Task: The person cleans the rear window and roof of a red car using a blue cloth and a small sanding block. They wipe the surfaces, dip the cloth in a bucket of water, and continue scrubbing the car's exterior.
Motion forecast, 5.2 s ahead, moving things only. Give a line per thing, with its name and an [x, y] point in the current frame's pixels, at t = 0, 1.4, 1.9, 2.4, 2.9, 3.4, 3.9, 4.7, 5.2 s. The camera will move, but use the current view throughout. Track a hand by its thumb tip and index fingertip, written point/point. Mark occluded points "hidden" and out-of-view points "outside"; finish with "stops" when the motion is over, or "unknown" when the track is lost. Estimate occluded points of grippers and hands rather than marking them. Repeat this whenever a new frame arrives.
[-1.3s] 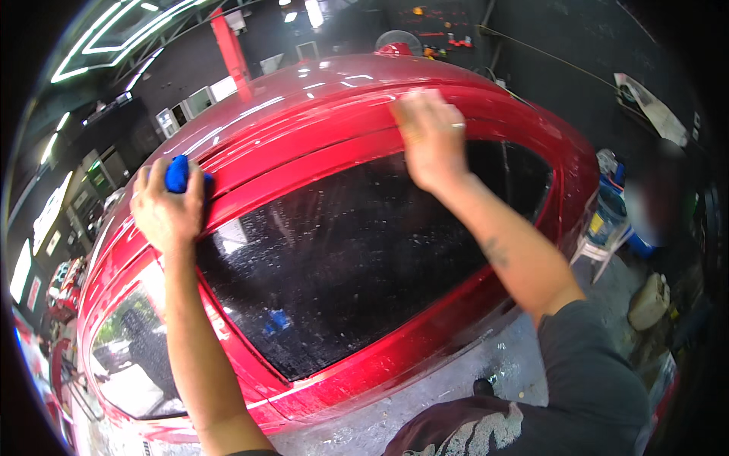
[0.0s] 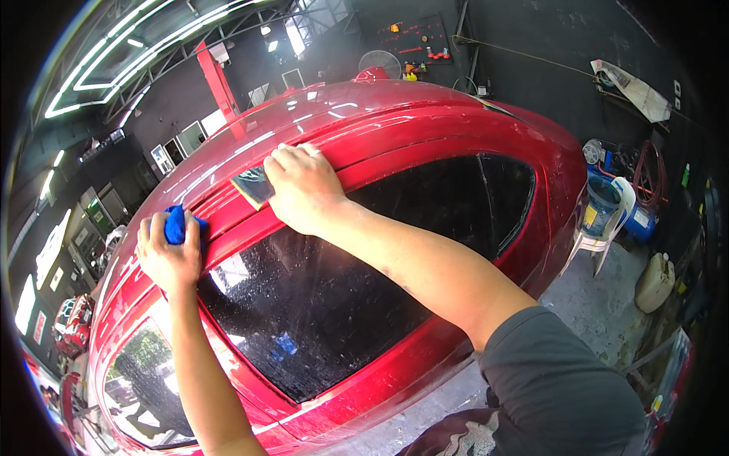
blue microfiber cloth: [178, 226] [169, 229] [173, 232] [336, 439] [461, 419] [497, 378] [502, 396] [434, 96] [372, 133]
black and yellow sanding block: [255, 186] [440, 128] [471, 124] [496, 327] [458, 374] [478, 367] [465, 384] [422, 434] outside
left hand: [185, 211]/[169, 217] [176, 215]/[159, 221] [179, 217]/[163, 220] [322, 426]/[319, 433] [418, 427]/[433, 418] [474, 384]/[451, 386] [460, 404]/[463, 398] [420, 434]/[414, 444] [385, 451]/[375, 455]
right hand: [282, 181]/[282, 171] [421, 140]/[419, 121] [469, 132]/[468, 117] [500, 326]/[483, 327] [461, 370]/[450, 388] [503, 350]/[476, 384] [504, 377]/[481, 404] [456, 102]/[442, 88] [384, 165]/[367, 126]

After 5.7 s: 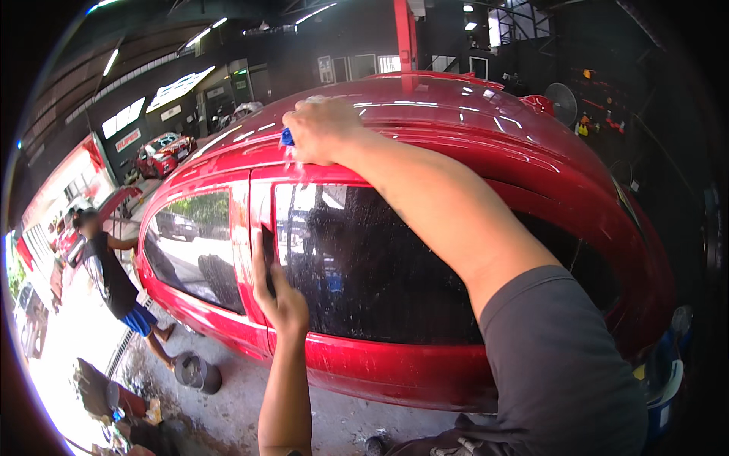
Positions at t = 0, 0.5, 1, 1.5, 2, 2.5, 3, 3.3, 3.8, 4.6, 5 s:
blue microfiber cloth: [289, 138] [554, 167] [583, 175] [579, 169] [578, 168] [573, 168] [577, 165] [581, 167] [575, 163] stops
black and yellow sanding block: [268, 249] [302, 154] [389, 158] [348, 160] [341, 167] [324, 161] [345, 151] [368, 148] [324, 158] [510, 175] [360, 144]
left hand: [271, 266]/[258, 235] [318, 167]/[305, 138] [410, 183]/[406, 145] [361, 181]/[352, 149] [369, 185]/[367, 156] [349, 176]/[340, 152] [355, 162]/[342, 133] [381, 167]/[372, 136] [359, 172]/[349, 145] [505, 199]/[507, 164] [378, 149]/[367, 129]
right hand: [304, 147]/[306, 128] [545, 168]/[558, 158] [570, 171]/[584, 167] [567, 161]/[580, 159] [569, 162]/[581, 161] [566, 162]/[580, 160] [566, 160]/[579, 159] [567, 158]/[580, 157] [565, 159]/[579, 157] [563, 159]/[577, 157] [559, 159]/[574, 156]

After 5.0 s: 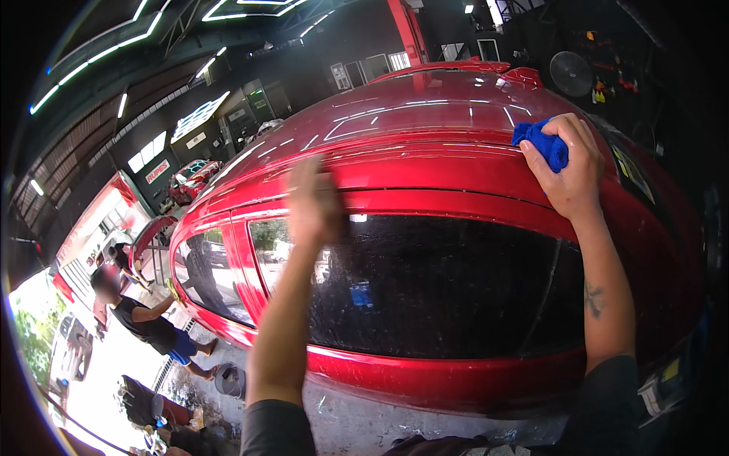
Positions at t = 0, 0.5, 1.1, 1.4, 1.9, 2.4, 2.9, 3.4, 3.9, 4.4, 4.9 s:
blue microfiber cloth: [543, 145] [528, 141] [539, 141] [517, 130] [466, 134] [457, 134] stops
black and yellow sanding block: [312, 173] [322, 172] [254, 189] [302, 180] [282, 181] [318, 170] [323, 176] [302, 185] [306, 187] [230, 210] [251, 209]
left hand: [328, 174]/[319, 155] [331, 176]/[326, 156] [263, 189]/[258, 174] [316, 182]/[308, 164] [288, 178]/[285, 165] [326, 171]/[322, 154] [341, 189]/[330, 163] [309, 191]/[303, 171] [315, 200]/[308, 176] [233, 209]/[226, 198] [261, 212]/[248, 196]
right hand: [527, 144]/[547, 135] [517, 142]/[537, 133] [530, 135]/[542, 128] [505, 123]/[520, 119] [455, 131]/[469, 122] [445, 133]/[460, 124] stops

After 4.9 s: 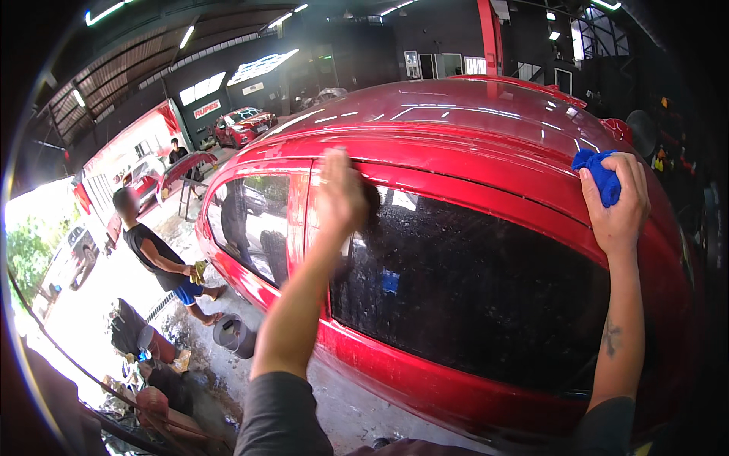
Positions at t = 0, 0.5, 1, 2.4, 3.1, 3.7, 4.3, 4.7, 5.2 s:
blue microfiber cloth: [599, 176] [597, 174] [590, 175] outside outside hidden hidden hidden hidden
black and yellow sanding block: [341, 165] [414, 164] [396, 152] [496, 450] hidden hidden hidden hidden hidden
left hand: [352, 173]/[342, 150] [428, 183]/[421, 152] [407, 160]/[397, 137] [471, 446]/[491, 443] outside unknown
right hand: [589, 169]/[606, 165] [586, 168]/[605, 164] [577, 170]/[596, 164] [497, 448]/[487, 448] unknown

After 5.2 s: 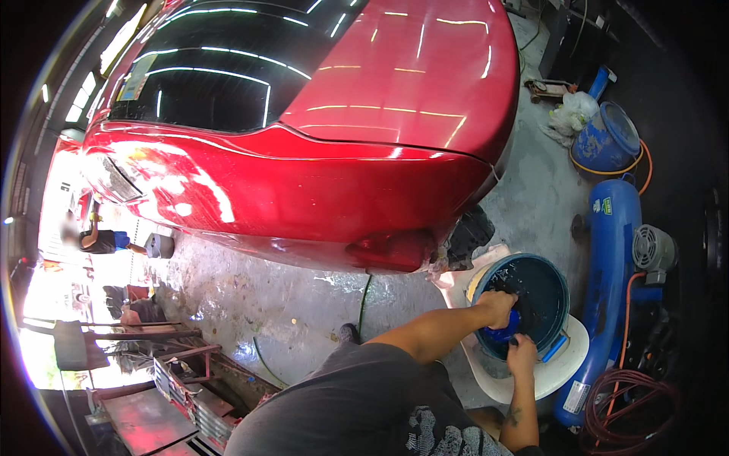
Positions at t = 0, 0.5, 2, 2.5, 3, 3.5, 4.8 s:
blue microfiber cloth: [503, 324] [510, 298] [190, 111] stops
black and yellow sanding block: [515, 341] [548, 366] [432, 281] [358, 273] [367, 280] [363, 259] [318, 266]
dark sandpaper sheet: hidden hidden hidden [515, 314] [534, 297] [475, 261] [323, 270]
left hand: [501, 321]/[509, 301] [515, 292]/[528, 275] [420, 273]/[430, 284] [364, 256]/[368, 263] [366, 267]/[371, 266] [348, 271]/[355, 252] [316, 268]/[323, 245]
right hand: [512, 342]/[514, 338] [544, 361]/[554, 361] [458, 310]/[463, 306] [510, 313]/[522, 311] [530, 301]/[544, 284] [471, 281]/[478, 243] [329, 304]/[299, 252]

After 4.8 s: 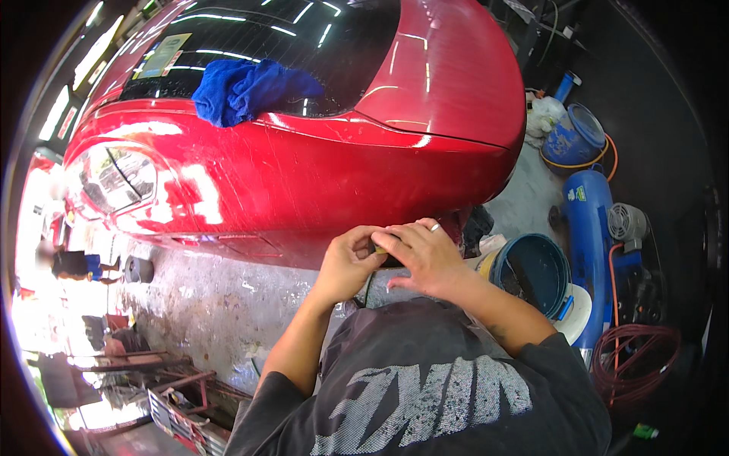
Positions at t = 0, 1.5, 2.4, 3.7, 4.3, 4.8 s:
blue microfiber cloth: [241, 91] [259, 89] stops
black and yellow sanding block: [386, 250] [382, 145] [374, 144] [354, 152] [349, 146] [369, 147]
dark sandpaper sheet: [392, 253] [382, 142] [374, 141] [352, 150] [348, 145] [369, 145]
left hand: [384, 252]/[386, 231] [249, 82]/[241, 76] [253, 81]/[242, 74] [247, 82]/[240, 73] [251, 80]/[243, 71] [255, 83]/[244, 73]
right hand: [394, 288]/[374, 235] [388, 168]/[380, 124] [382, 163]/[370, 126] [373, 162]/[353, 134] [365, 159]/[347, 131] [373, 162]/[359, 131]

